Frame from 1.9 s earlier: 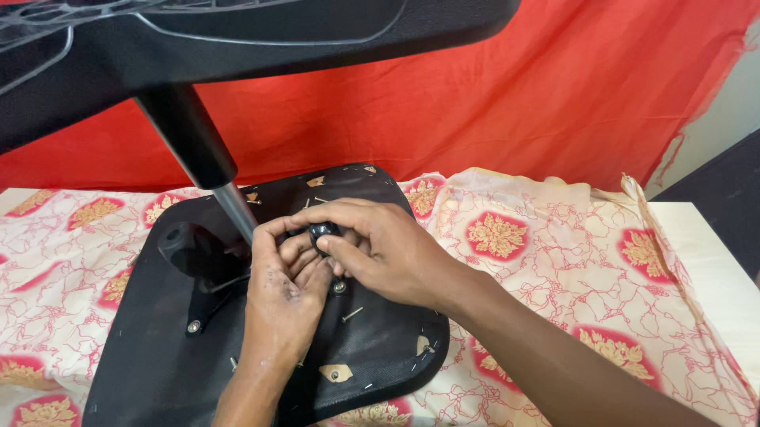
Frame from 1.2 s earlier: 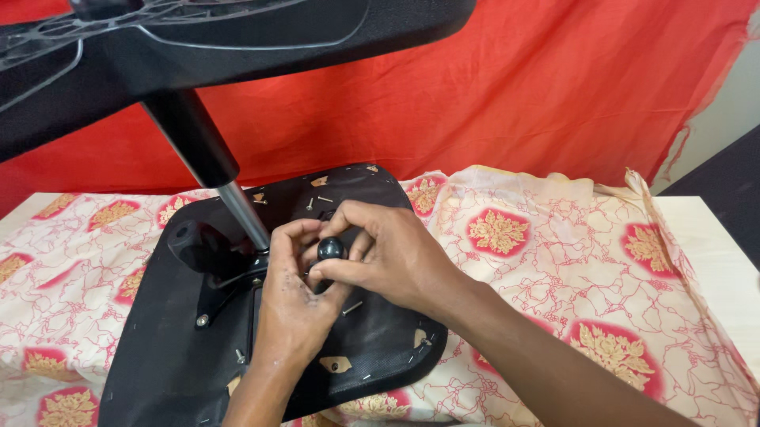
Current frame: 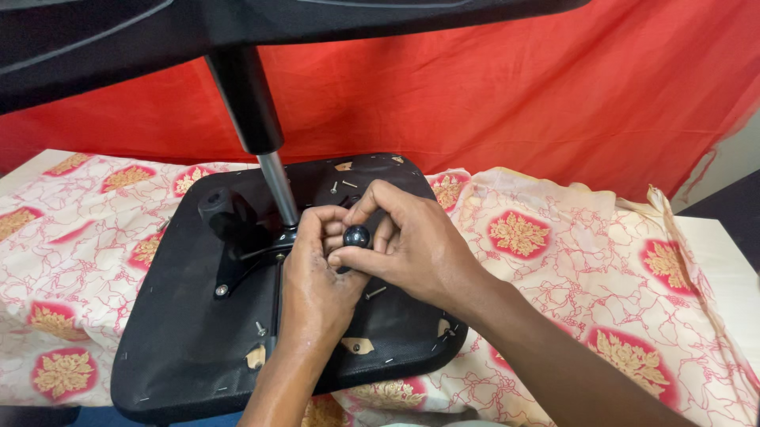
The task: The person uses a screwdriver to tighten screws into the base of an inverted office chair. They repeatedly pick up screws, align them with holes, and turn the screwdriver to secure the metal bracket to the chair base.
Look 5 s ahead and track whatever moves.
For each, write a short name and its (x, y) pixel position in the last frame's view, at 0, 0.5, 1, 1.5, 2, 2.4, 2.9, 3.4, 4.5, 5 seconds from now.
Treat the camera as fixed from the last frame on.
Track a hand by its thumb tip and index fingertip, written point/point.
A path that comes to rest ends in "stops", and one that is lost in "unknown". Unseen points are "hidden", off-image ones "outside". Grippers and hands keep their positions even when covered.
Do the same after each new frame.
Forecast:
black-handled screwdriver: (353, 243) (364, 209) (372, 210) (364, 213) (363, 215) (363, 212) (363, 214) (368, 208) (369, 211) (369, 215)
left hand: (371, 260)/(347, 224) (370, 229)/(335, 163) (366, 219)/(338, 156) (372, 234)/(343, 163) (373, 240)/(346, 173) (370, 231)/(347, 170) (374, 235)/(348, 171) (371, 223)/(352, 173) (375, 231)/(342, 165) (377, 240)/(346, 166)
right hand: (342, 262)/(359, 227) (362, 208)/(362, 185) (372, 204)/(360, 186) (365, 212)/(349, 191) (368, 217)/(358, 193) (374, 213)/(356, 188) (368, 215)/(358, 192) (371, 208)/(356, 182) (369, 209)/(363, 191) (373, 206)/(363, 187)

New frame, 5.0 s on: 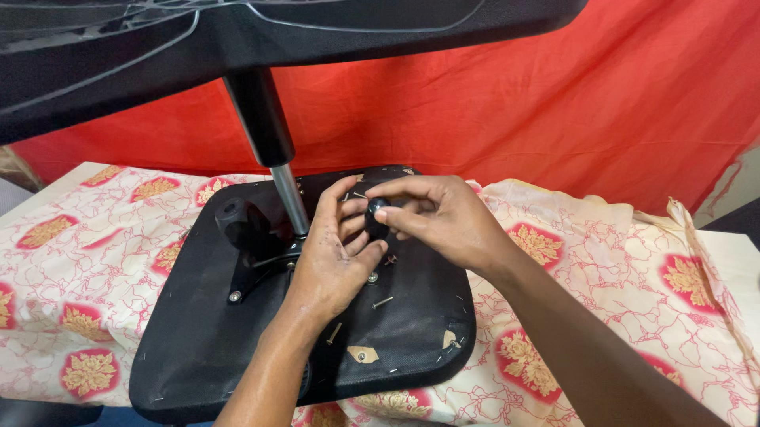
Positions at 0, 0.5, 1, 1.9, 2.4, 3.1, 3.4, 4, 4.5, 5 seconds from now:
black-handled screwdriver: (376, 223) (378, 227) (378, 237) (367, 238) (385, 231) (380, 229) (374, 235) (373, 240) (377, 237) (369, 246)
left hand: (385, 247)/(355, 177) (379, 240)/(354, 185) (381, 255)/(355, 186) (375, 254)/(340, 188) (386, 252)/(348, 188) (380, 246)/(357, 196) (394, 259)/(362, 227) (383, 263)/(365, 232) (392, 262)/(375, 228) (387, 269)/(366, 223)
right hand: (380, 214)/(371, 196) (376, 231)/(369, 208) (377, 231)/(364, 212) (366, 248)/(366, 217) (373, 236)/(385, 216) (380, 233)/(366, 205) (367, 240)/(376, 221) (370, 245)/(383, 225) (375, 241)/(381, 225) (359, 247)/(364, 228)

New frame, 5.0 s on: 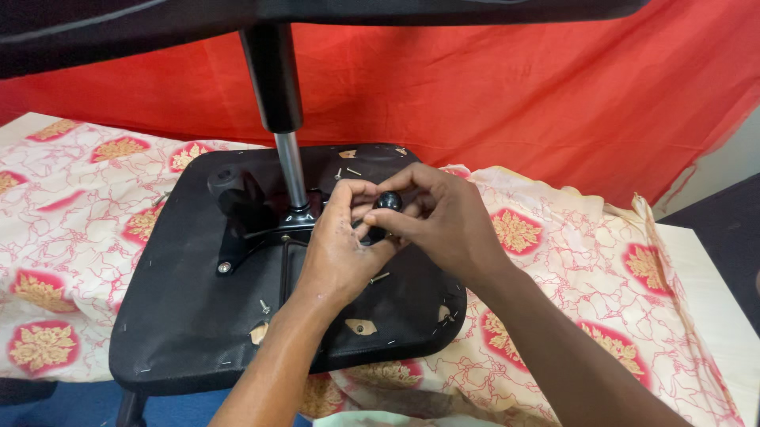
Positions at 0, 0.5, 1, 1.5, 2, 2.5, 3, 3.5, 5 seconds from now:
black-handled screwdriver: (382, 216) (382, 213) (374, 208) (363, 205) (382, 205) (379, 207) (384, 196) (369, 194) (372, 202)
left hand: (396, 241)/(378, 193) (393, 233)/(375, 197) (386, 230)/(375, 199) (380, 229)/(363, 192) (391, 234)/(379, 194) (386, 236)/(385, 196) (379, 226)/(374, 204) (369, 221)/(361, 205) (382, 227)/(388, 203)
right hand: (376, 216)/(380, 197) (366, 217)/(383, 198) (358, 211)/(385, 201) (364, 202)/(362, 177) (372, 200)/(400, 190) (371, 202)/(377, 188) (368, 198)/(363, 180) (363, 194)/(364, 175) (358, 210)/(370, 170)

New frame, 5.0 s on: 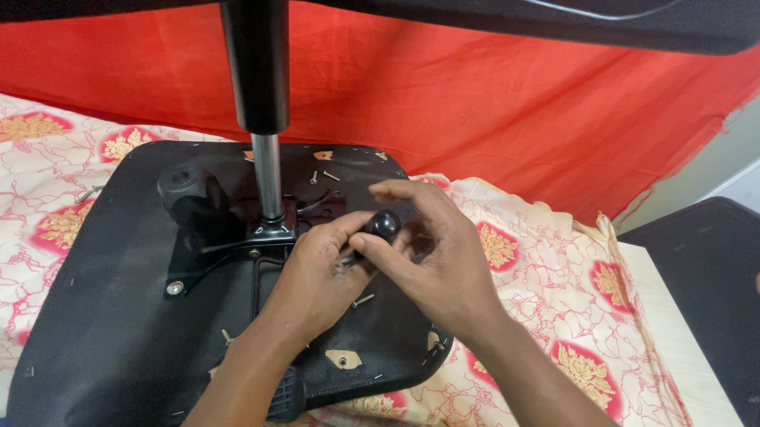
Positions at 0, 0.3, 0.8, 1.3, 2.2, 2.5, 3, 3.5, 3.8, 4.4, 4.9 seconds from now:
black-handled screwdriver: (375, 232) (365, 228) (369, 233) (375, 220) (377, 235) (367, 238) (397, 233) (380, 218) (393, 225) (382, 220) (373, 221)
left hand: (383, 261)/(389, 232) (378, 251)/(368, 221) (380, 256)/(382, 238) (385, 241)/(380, 212) (382, 257)/(380, 247) (387, 257)/(384, 262) (389, 257)/(393, 234) (388, 237)/(386, 227) (394, 243)/(384, 241) (386, 238)/(385, 225) (384, 237)/(383, 227)
right hand: (362, 245)/(378, 197) (368, 238)/(363, 204) (352, 234)/(398, 237) (371, 222)/(379, 197) (353, 239)/(376, 223) (373, 255)/(345, 218) (372, 230)/(397, 216) (381, 211)/(372, 189) (368, 215)/(404, 200) (377, 219)/(390, 192) (387, 222)/(361, 192)

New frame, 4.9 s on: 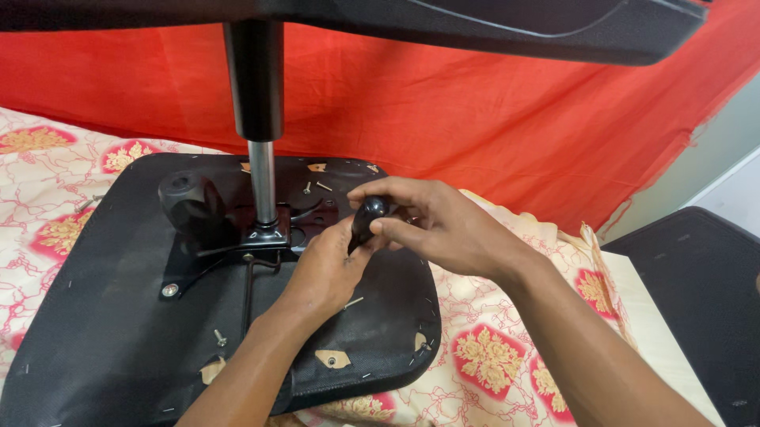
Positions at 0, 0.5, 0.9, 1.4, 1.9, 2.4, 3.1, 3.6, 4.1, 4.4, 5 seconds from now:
black-handled screwdriver: (365, 227) (366, 240) (365, 240) (375, 235) (372, 239) (373, 237) (357, 208) (368, 225) (384, 229) (358, 226) (354, 222)
left hand: (375, 243)/(374, 234) (373, 259)/(380, 244) (375, 254)/(376, 226) (377, 257)/(377, 239) (373, 263)/(384, 232) (381, 258)/(375, 230) (364, 221)/(374, 216) (346, 242)/(347, 218) (320, 269)/(321, 244) (352, 258)/(353, 228) (352, 247)/(358, 237)
right hand: (377, 226)/(353, 199) (350, 241)/(375, 215) (369, 244)/(354, 217) (386, 246)/(366, 205) (364, 246)/(380, 213) (363, 233)/(371, 217) (351, 182)/(364, 162) (363, 190)/(373, 176) (392, 189)/(400, 186) (356, 191)/(366, 182) (345, 189)/(356, 185)

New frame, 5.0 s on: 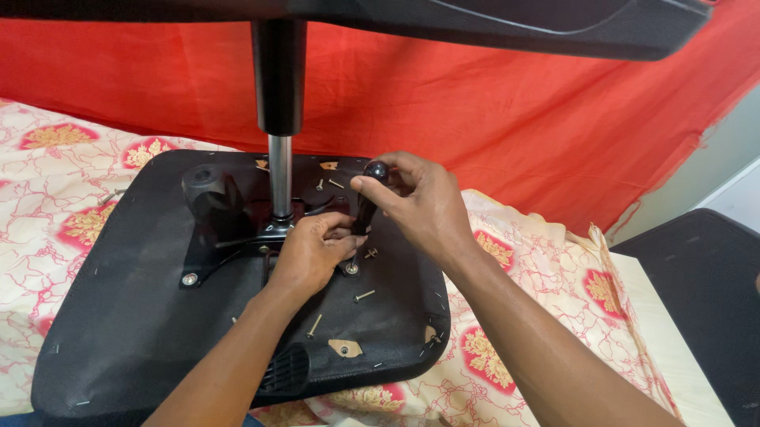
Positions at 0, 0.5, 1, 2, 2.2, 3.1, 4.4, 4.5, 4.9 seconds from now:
black-handled screwdriver: (365, 213) (360, 214) (365, 213) (380, 181) (370, 182) (354, 194) (318, 167) stops
black office chair seat with wheeled base: (281, 225) (281, 225) (281, 225) (282, 217) (287, 220) (300, 223) (279, 218) stops
left hand: (362, 239)/(368, 230) (368, 239)/(366, 225) (359, 244)/(357, 231) (177, 309)/(147, 303) (178, 328)/(108, 326) (188, 277)/(120, 264) (254, 206)/(205, 181) (254, 207)/(205, 183) (253, 202)/(212, 178)
right hand: (357, 181)/(367, 178) (340, 181)/(372, 180) (350, 187)/(377, 208) (349, 175)/(348, 169) (338, 175)/(333, 166) (304, 176)/(300, 168) (271, 112)/(285, 127) (273, 111)/(292, 126) (274, 110)/(291, 123)

